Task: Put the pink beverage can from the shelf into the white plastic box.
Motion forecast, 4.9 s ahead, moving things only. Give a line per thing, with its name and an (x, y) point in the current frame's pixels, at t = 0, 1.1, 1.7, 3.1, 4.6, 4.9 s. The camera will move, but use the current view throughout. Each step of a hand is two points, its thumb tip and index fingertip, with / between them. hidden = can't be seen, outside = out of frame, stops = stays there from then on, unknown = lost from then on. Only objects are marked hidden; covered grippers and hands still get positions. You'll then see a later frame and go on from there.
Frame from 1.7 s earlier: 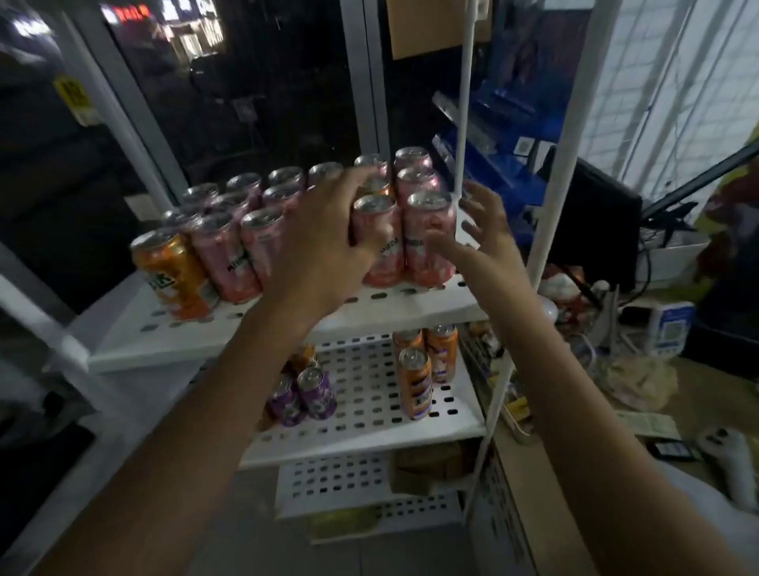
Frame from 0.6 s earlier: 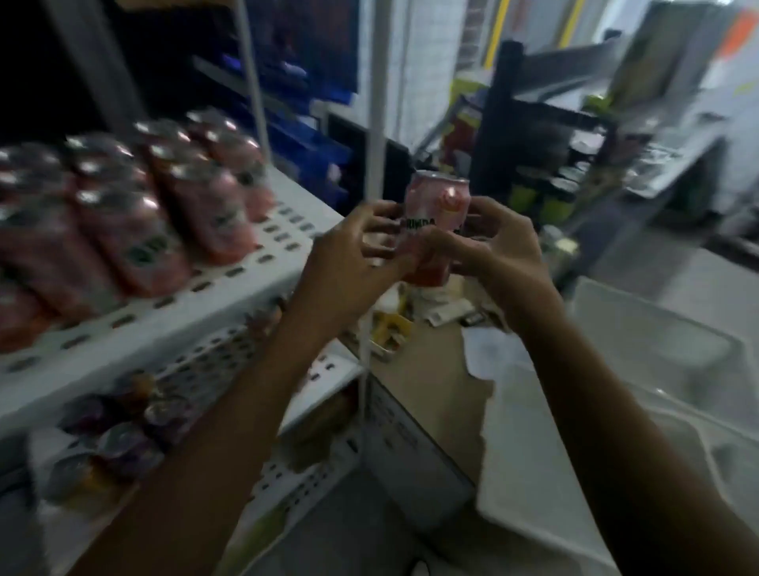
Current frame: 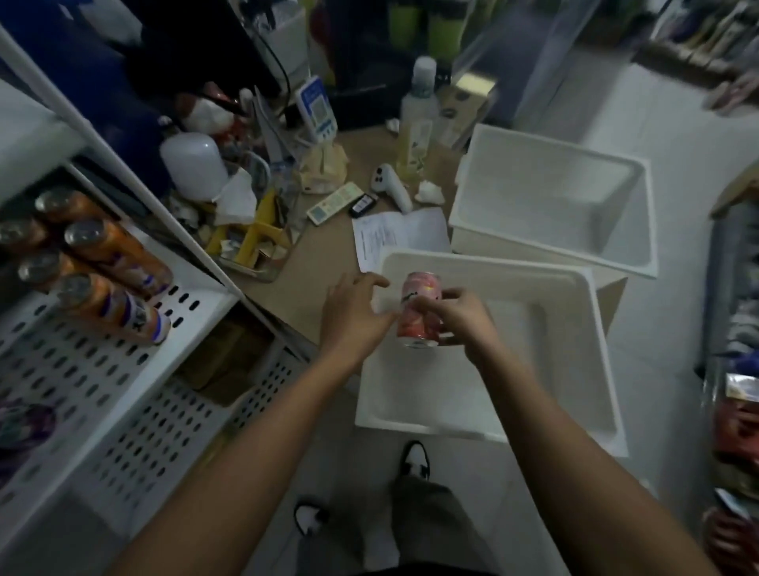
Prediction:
pink soda can: (419, 309) hidden hidden (399, 308) stops
pink soda can: outside outside outside (483, 249) (433, 315) (433, 315)
left hand: (398, 311)/(389, 283) outside outside (453, 260)/(464, 231) (292, 199)/(291, 174) outside
right hand: (408, 306)/(426, 301) (46, 117)/(46, 78) outside (465, 250)/(487, 241) (342, 173)/(362, 154) (48, 85)/(75, 50)

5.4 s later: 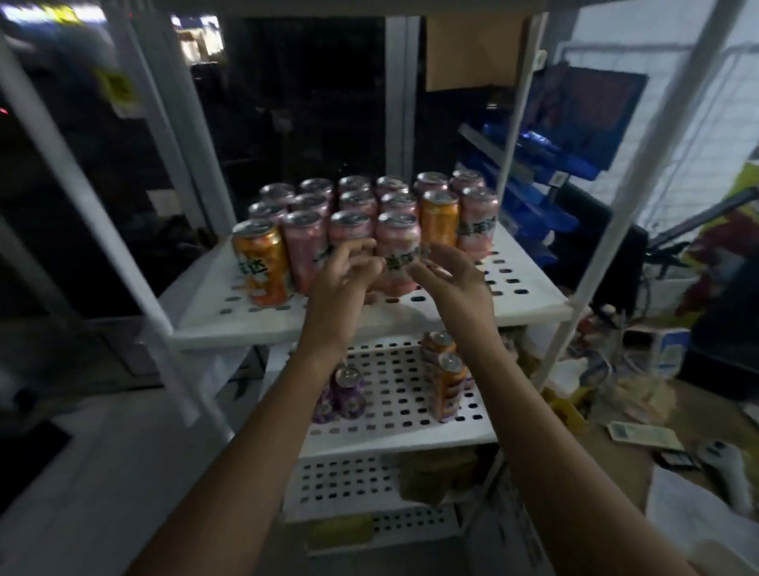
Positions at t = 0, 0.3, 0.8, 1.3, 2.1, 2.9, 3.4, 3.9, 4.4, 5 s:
pink soda can: (397, 252) (398, 252) (451, 262) outside outside hidden hidden hidden hidden outside
pink soda can: (350, 233) (350, 233) (350, 233) (350, 233) (350, 233) (350, 233) (350, 233) (350, 233) (393, 235) outside
left hand: (381, 255)/(380, 244) (319, 263)/(320, 252) (391, 268)/(385, 253) outside outside (740, 488)/(750, 469) (449, 269)/(449, 244) (295, 266)/(297, 244) (338, 265)/(341, 244) outside
right hand: (408, 264)/(424, 246) (373, 263)/(400, 242) (428, 274)/(452, 251) outside outside outside (507, 275)/(509, 252) (339, 263)/(361, 237) (382, 247)/(405, 229) outside

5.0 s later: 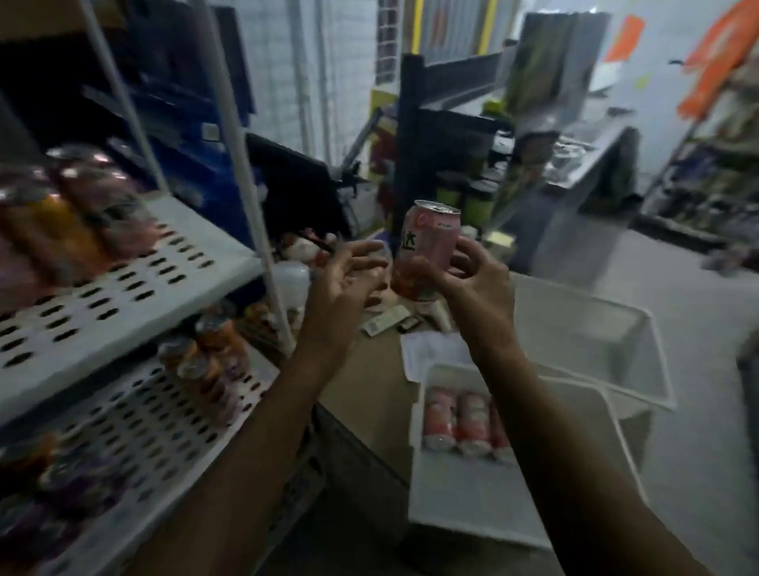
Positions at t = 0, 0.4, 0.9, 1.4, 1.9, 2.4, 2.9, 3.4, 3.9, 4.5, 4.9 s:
pink soda can: (425, 249) (558, 378) (544, 429) stops
pink soda can: outside outside outside outside outside outside outside outside outside (154, 257) (454, 310)
orange soda can: outside outside outside outside outside outside outside outside outside (93, 292) (310, 301)
left hand: (381, 266)/(386, 246) (524, 372)/(529, 354) (505, 411)/(507, 398) (502, 398)/(500, 385) (335, 295)/(337, 278) outside outside outside outside (92, 298)/(67, 278) (324, 309)/(308, 299)
right hand: (410, 261)/(436, 240) (551, 378)/(567, 375) (538, 417)/(551, 425) (541, 406)/(550, 407) (379, 283)/(376, 263) outside outside outside outside (177, 258)/(195, 225) (452, 292)/(465, 279)

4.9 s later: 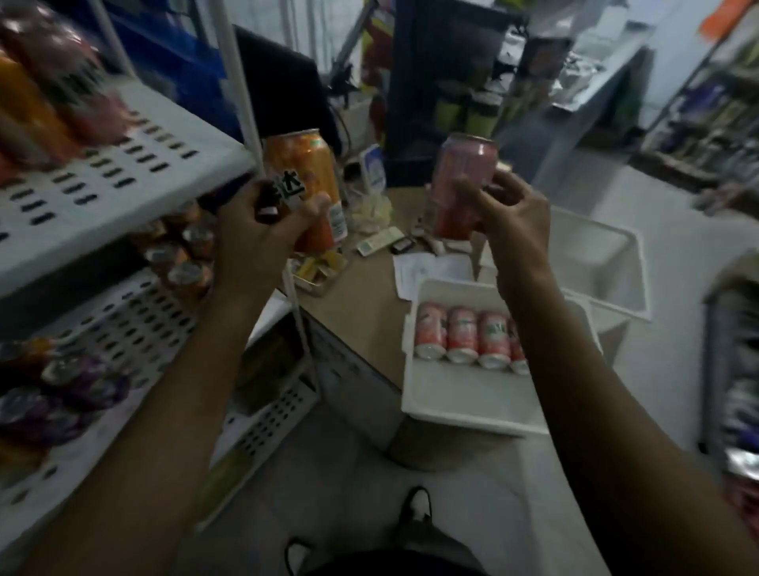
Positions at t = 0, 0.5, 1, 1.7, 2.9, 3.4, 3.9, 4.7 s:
pink soda can: (460, 188) (589, 302) (453, 361) (439, 379) stops
orange soda can: (305, 191) (451, 251) (432, 264) (409, 284) (475, 388) (470, 387) hidden hidden
left hand: (321, 193)/(303, 183) (469, 255)/(450, 242) (450, 263)/(430, 253) (426, 282)/(407, 275) (471, 374)/(470, 357) (460, 356)/(460, 346) (207, 180)/(214, 169) (3, 52)/outside
right hand: (456, 179)/(468, 173) (582, 287)/(596, 295) (442, 348)/(454, 360) (440, 348)/(449, 363) (474, 379)/(484, 378) (465, 359)/(484, 364) (239, 191)/(231, 178) (51, 84)/(54, 26)

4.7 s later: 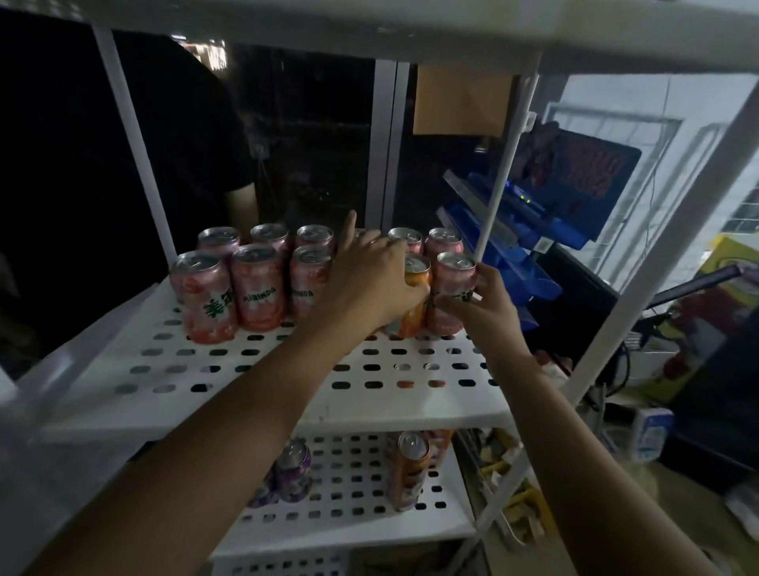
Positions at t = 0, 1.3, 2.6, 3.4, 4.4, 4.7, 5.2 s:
orange soda can: (410, 296) outside outside outside hidden hidden hidden
pink soda can: (449, 293) outside outside stops
left hand: (430, 279)/(407, 245) outside outside outside (390, 380)/(406, 367) (268, 330)/(285, 314) (308, 299)/(311, 276)
right hand: (439, 300)/(464, 265) outside outside outside (505, 418)/(513, 367) (383, 346)/(397, 304) (339, 303)/(368, 264)

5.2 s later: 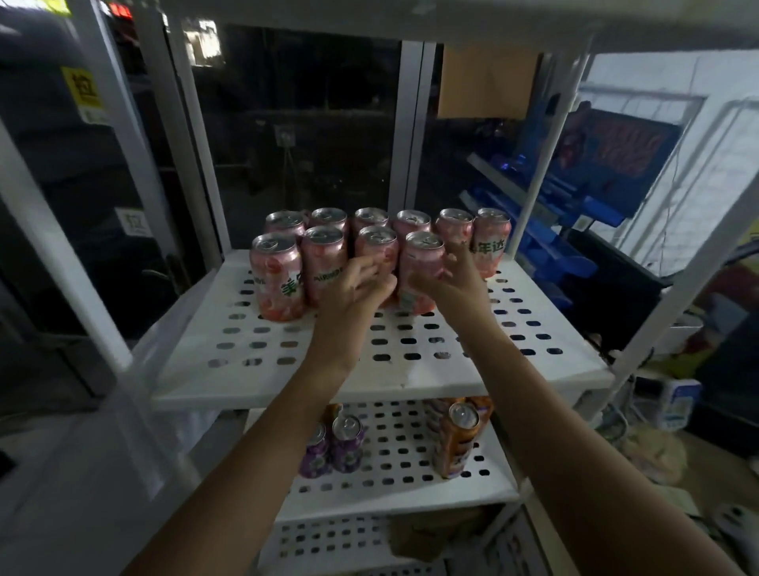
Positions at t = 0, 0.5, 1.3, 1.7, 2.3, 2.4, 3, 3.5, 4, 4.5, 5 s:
pink soda can: (420, 272) (434, 277) (664, 346) outside outside outside outside outside outside outside hidden
pink soda can: (376, 252) (386, 253) (575, 321) outside outside outside outside outside outside outside outside
left hand: (393, 273)/(390, 253) (396, 255)/(377, 208) (614, 314)/(594, 260) outside outside outside outside outside outside outside (572, 389)/(567, 374)
right hand: (409, 279)/(432, 242) (417, 284)/(440, 257) (648, 338)/(667, 318) outside outside outside outside outside outside outside (630, 417)/(636, 387)

